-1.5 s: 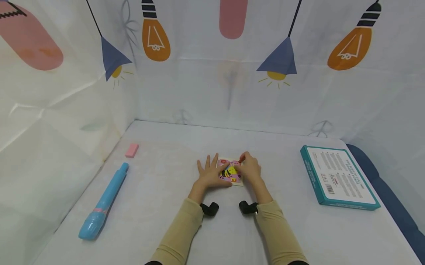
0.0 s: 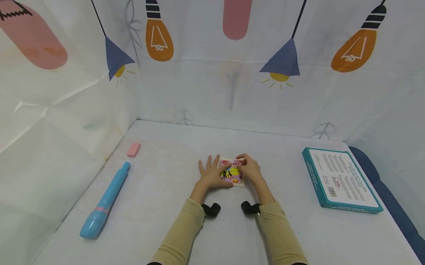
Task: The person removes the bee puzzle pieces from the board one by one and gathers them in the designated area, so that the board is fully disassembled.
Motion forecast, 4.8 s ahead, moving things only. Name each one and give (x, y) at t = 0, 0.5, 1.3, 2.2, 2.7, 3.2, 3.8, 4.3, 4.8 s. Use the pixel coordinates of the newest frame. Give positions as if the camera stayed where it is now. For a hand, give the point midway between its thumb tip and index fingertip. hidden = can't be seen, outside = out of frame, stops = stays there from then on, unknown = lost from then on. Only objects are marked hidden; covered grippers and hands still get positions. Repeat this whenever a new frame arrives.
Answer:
pink corner puzzle piece with yellow patch: (238, 163) (247, 161) (266, 164) (290, 169) (292, 170) stops
right hand: (239, 163) (248, 163) (271, 164) (297, 169) (299, 171) (295, 168) (271, 163) (247, 163) (237, 166)

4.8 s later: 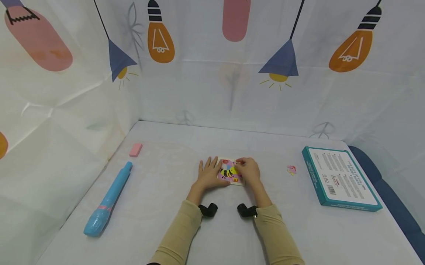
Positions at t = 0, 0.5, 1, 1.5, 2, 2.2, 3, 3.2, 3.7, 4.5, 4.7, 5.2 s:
pink edge puzzle piece: (232, 164) (232, 163) (236, 158) (259, 160) (277, 164) (281, 166) stops
right hand: (238, 165) (235, 165) (241, 160) (266, 161) (286, 164) (291, 166) (289, 164) (281, 161) (254, 160) (230, 163) (227, 166) (225, 166)

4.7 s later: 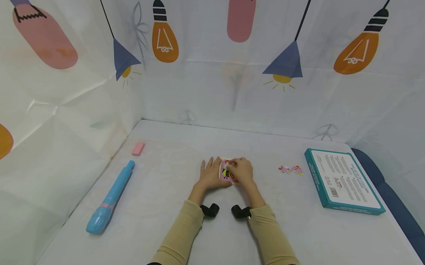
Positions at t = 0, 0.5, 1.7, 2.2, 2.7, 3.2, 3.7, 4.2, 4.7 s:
pink corner puzzle piece with red patch: (226, 163) (227, 162) (251, 161) (270, 165) (275, 168) stops
right hand: (229, 166) (228, 166) (254, 159) (274, 164) (281, 166) (273, 164) (252, 166) (243, 171) (243, 172)

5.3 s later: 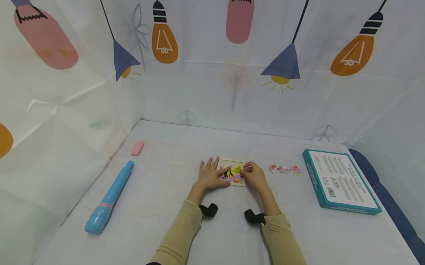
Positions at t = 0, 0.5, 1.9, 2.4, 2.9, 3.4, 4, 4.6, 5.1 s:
yellow bee face puzzle piece: (239, 170) (258, 165) (297, 178) stops
striped bee body puzzle piece: (231, 172) (231, 172) (231, 172) (231, 172) (231, 172) (231, 172) (231, 170) (239, 165) (262, 167)
right hand: (244, 171) (263, 166) (307, 180) (304, 177) (273, 167) (246, 168) (231, 171) (239, 165) (266, 165)

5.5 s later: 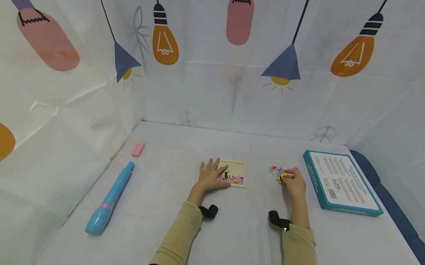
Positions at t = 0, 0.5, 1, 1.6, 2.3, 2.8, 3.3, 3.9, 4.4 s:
pink and black bee tail puzzle piece: (225, 174) (225, 174) (225, 174) (225, 174) (225, 174) (225, 174) (224, 172) (247, 169) (267, 175)
right hand: (287, 176) (295, 181) (294, 179) (272, 168) (248, 168) (229, 173) (227, 171) (253, 168) (273, 176)

